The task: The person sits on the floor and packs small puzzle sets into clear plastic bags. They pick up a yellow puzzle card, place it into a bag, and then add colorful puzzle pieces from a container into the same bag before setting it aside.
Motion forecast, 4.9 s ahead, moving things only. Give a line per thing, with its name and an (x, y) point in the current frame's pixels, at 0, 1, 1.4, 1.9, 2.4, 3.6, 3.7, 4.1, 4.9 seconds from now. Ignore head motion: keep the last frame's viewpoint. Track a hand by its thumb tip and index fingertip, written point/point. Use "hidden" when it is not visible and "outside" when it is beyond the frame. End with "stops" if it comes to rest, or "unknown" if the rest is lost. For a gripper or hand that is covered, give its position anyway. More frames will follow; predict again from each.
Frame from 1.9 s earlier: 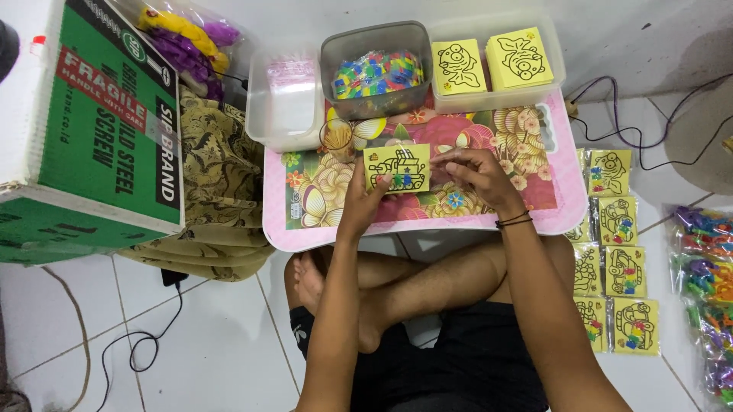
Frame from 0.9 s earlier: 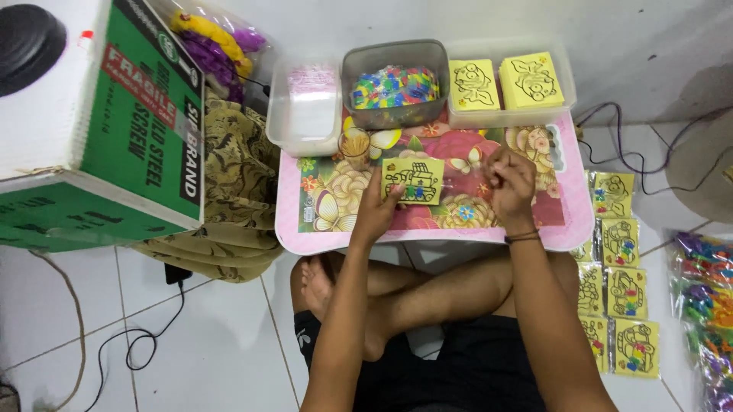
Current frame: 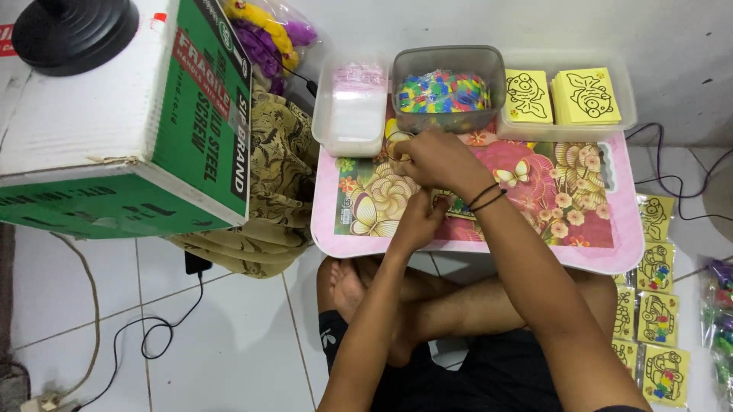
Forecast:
yellow ship card in clear bag with colorful pieces: (455, 206) (461, 194) (453, 191) (453, 191) (455, 191) (443, 185) (445, 184) (452, 193) (452, 207)
thin wooden stick: hidden (495, 147) hidden hidden hidden (515, 178) (514, 180) (502, 182) (475, 197)
left hand: (447, 203)/(445, 181) (449, 199)/(443, 175) (445, 197)/(439, 176) (444, 197)/(438, 181) (447, 197)/(441, 182) (431, 189)/(423, 169) (432, 189)/(424, 170) (440, 198)/(433, 179) (449, 201)/(440, 208)
right hand: (407, 166)/(402, 161) (516, 151)/(515, 144) (573, 179)/(574, 178) (552, 179)/(555, 184) (554, 172)/(552, 170) (512, 183)/(512, 176) (508, 181)/(506, 176) (487, 186)/(487, 177) (467, 208)/(467, 198)

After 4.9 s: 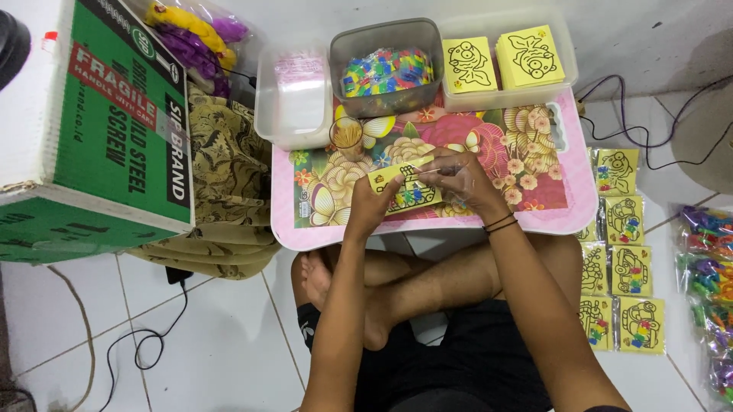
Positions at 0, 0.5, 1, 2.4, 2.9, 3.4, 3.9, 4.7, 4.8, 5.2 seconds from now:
yellow ship card in clear bag with colorful pieces: (407, 185) (404, 184) (408, 188) (411, 189) (401, 175) (420, 173) (421, 184) (421, 184) (422, 181) (420, 188)
left hand: (404, 180)/(398, 187) (401, 175)/(395, 186) (405, 181)/(399, 190) (413, 188)/(407, 182) (398, 172)/(394, 171) (400, 179)/(405, 176) (395, 175)/(380, 146) (397, 174)/(392, 157) (394, 170)/(388, 159) (397, 171)/(383, 148)
right hand: (419, 184)/(419, 174) (431, 167)/(449, 146) (424, 177)/(431, 159) (418, 182)/(426, 175) (480, 136)/(452, 142) (450, 147)/(478, 112) (441, 158)/(442, 143) (434, 159)/(433, 151) (439, 157)/(437, 150) (433, 163)/(433, 157)

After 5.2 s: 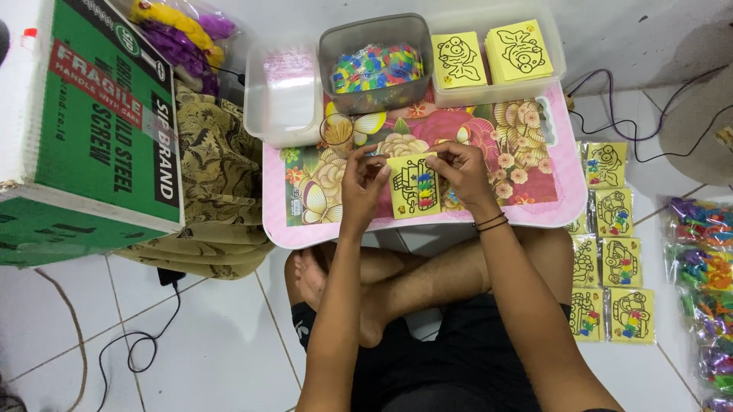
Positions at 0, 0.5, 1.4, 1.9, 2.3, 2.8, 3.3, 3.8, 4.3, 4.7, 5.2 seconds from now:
yellow ship card in clear bag with colorful pieces: (413, 185) (415, 186) (416, 186) (411, 188) (409, 187) (409, 187) (424, 183) (426, 177) (437, 169) (564, 164) (653, 170)
left hand: (389, 168)/(375, 146) (384, 168)/(373, 152) (390, 172)/(386, 159) (383, 166)/(387, 164) (378, 163)/(385, 165) (373, 164)/(382, 167) (382, 166)/(387, 170) (376, 163)/(382, 167) (378, 166)/(381, 169) (371, 163)/(372, 168) (372, 168)/(372, 173)
right hand: (426, 160)/(426, 154) (429, 154)/(429, 154) (429, 153)/(427, 152) (424, 156)/(423, 150) (425, 157)/(424, 151) (422, 156)/(424, 144) (428, 144)/(434, 133) (426, 161)/(440, 126) (436, 152)/(437, 147) (545, 157)/(548, 146) (645, 174)/(645, 161)

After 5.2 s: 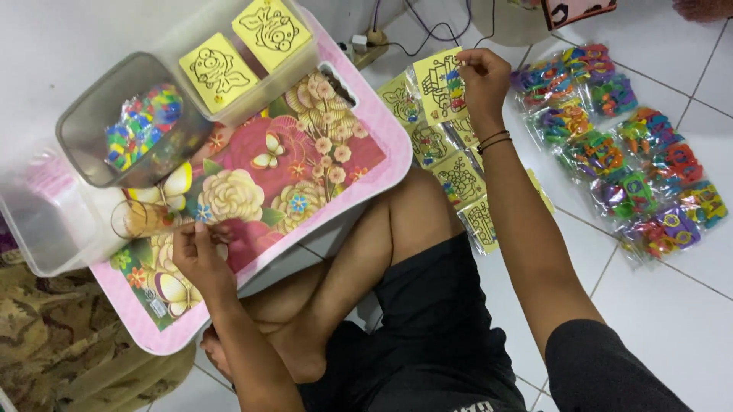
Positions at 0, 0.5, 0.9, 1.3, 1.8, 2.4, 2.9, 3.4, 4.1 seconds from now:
yellow ship card in clear bag with colorful pieces: (442, 85) (445, 65) (440, 66) stops
left hand: (199, 225)/(204, 227) (197, 225)/(203, 226) (195, 225)/(200, 227) (199, 223)/(203, 225) (207, 218)/(218, 223) (207, 218)/(219, 222) (214, 216)/(221, 218) (217, 217)/(227, 216) (204, 219)/(212, 220)
right hand: (464, 71)/(456, 59) (465, 58)/(452, 45) (460, 61)/(448, 51) (448, 64)/(445, 46) (434, 88)/(429, 83) (430, 101)/(433, 83) (431, 55)/(425, 28) (172, 28)/outside (106, 195)/(106, 188)

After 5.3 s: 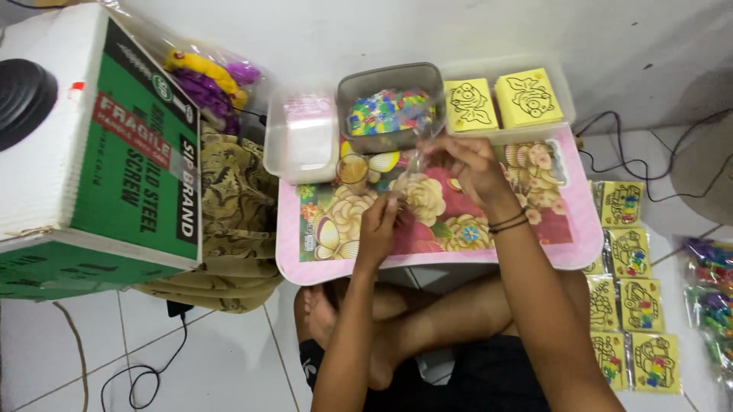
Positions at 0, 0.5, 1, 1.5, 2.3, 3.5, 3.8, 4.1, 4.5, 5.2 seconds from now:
empty clear plastic bag: (410, 177) (423, 199) (420, 210) (418, 209) (427, 208) (424, 202) (421, 194) (425, 200) (425, 201) (423, 206)
left hand: (394, 200)/(406, 203) (400, 201)/(411, 202) (412, 209)/(413, 210) (410, 211)/(404, 216) (415, 204)/(419, 195) (418, 206)/(415, 207) (423, 210)/(416, 201) (418, 206)/(417, 208) stops
right hand: (449, 139)/(431, 143) (474, 166)/(440, 194) (453, 177)/(432, 206) (459, 177)/(434, 186) (442, 191)/(444, 189) (435, 193)/(434, 176) (438, 186)/(438, 187) (444, 178)/(443, 191) (459, 169)/(451, 180) (474, 126)/(499, 114)

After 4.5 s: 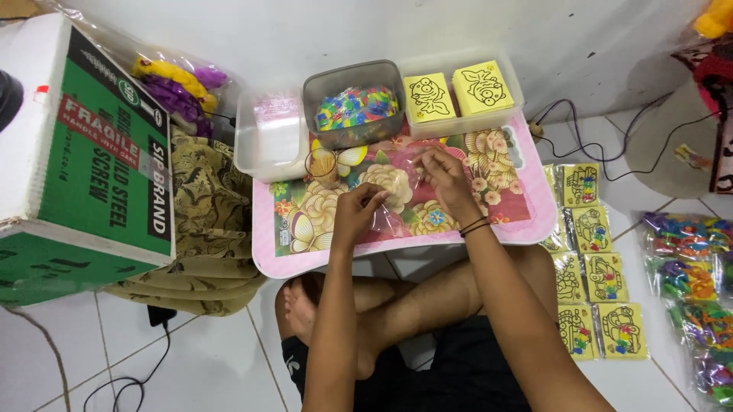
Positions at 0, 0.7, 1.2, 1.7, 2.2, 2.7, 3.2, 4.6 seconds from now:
yellow fish card: (428, 97) (428, 97) (435, 77) (438, 124) (457, 130) (460, 127) (437, 129) (424, 153)
right hand: (423, 154)/(417, 165) (438, 114)/(461, 102) (447, 93)/(459, 85) (461, 122)/(467, 115) (473, 153)/(468, 122) (481, 127)/(475, 132) (463, 130)/(460, 134) (447, 136)/(448, 144)

